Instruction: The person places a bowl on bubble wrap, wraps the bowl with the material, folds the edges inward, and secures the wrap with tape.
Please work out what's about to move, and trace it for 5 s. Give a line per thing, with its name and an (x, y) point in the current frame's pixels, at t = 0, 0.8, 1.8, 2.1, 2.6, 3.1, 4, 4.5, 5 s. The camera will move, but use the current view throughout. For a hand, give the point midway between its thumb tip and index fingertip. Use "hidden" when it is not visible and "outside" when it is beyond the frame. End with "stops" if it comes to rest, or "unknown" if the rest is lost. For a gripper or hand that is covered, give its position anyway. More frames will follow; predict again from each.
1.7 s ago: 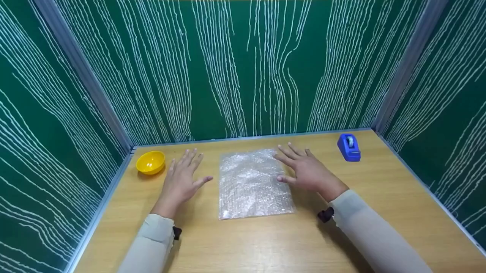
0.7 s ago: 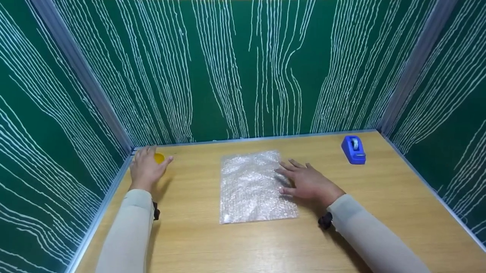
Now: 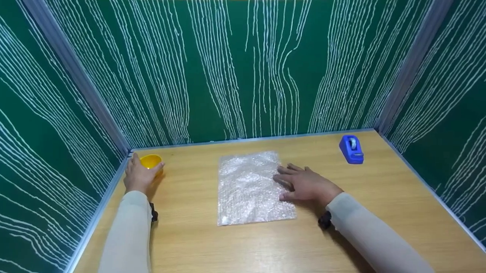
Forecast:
small yellow plastic bowl: (150, 162) (149, 165) (156, 163) (164, 159) (188, 157) (214, 159) (250, 178) (254, 182) (253, 183)
left hand: (158, 157) (157, 163) (166, 161) (174, 158) (197, 154) (225, 156) (260, 174) stops

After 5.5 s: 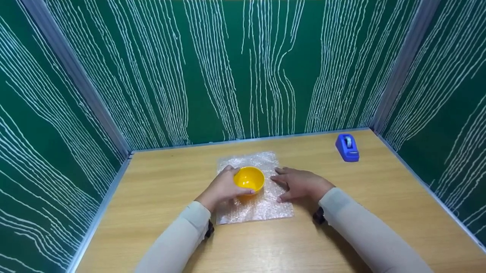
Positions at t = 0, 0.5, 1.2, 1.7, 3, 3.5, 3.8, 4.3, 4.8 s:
right hand: (283, 188) (282, 188) (291, 192) (295, 202) (294, 206) (295, 200) (295, 200) (293, 197) (291, 190)

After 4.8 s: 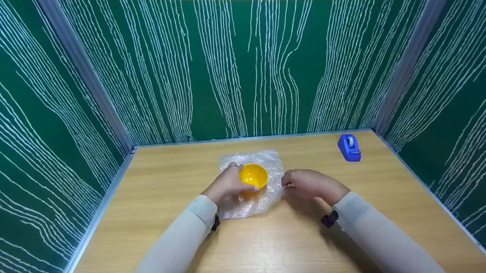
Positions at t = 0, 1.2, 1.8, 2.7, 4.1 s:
clear bubble wrap sheet: (257, 191) (251, 185) stops
left hand: (262, 178) (257, 167) stops
right hand: (293, 187) (274, 170) (266, 170) (265, 171) (287, 158)

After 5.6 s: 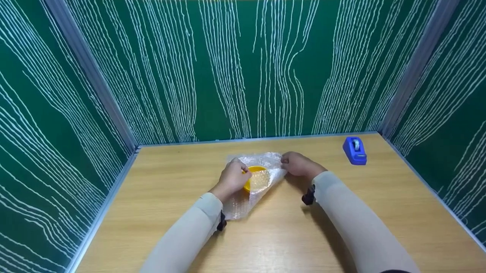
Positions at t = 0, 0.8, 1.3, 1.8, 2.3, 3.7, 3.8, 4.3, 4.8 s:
left hand: (259, 172) (259, 171) (259, 171) (259, 171) (261, 172) (258, 169) (255, 166) (235, 158) (235, 160)
right hand: (291, 160) (291, 146) (289, 142) (281, 149) (274, 163) (273, 186) stops

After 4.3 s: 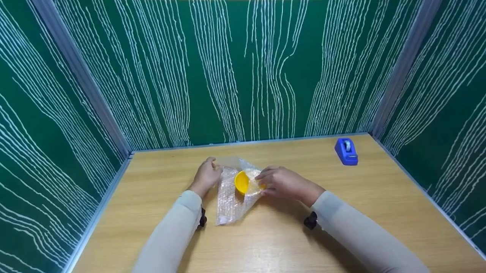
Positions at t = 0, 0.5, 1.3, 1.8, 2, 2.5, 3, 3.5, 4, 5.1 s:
left hand: (229, 161) (229, 163) (227, 160) (231, 161) (232, 160) (242, 161) (259, 175) (268, 183) (268, 184) (243, 198)

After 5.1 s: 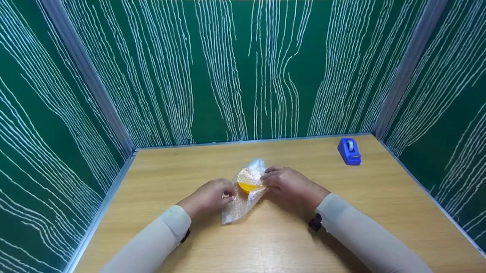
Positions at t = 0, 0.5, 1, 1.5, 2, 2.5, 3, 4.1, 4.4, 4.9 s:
clear bubble wrap sheet: (246, 190) (246, 190) (247, 190) (248, 188) (247, 188) (248, 187) (251, 184) (255, 182) stops
left hand: (246, 196) (242, 212) (240, 215) (242, 209) (239, 202) (240, 199) (248, 187) (263, 174) stops

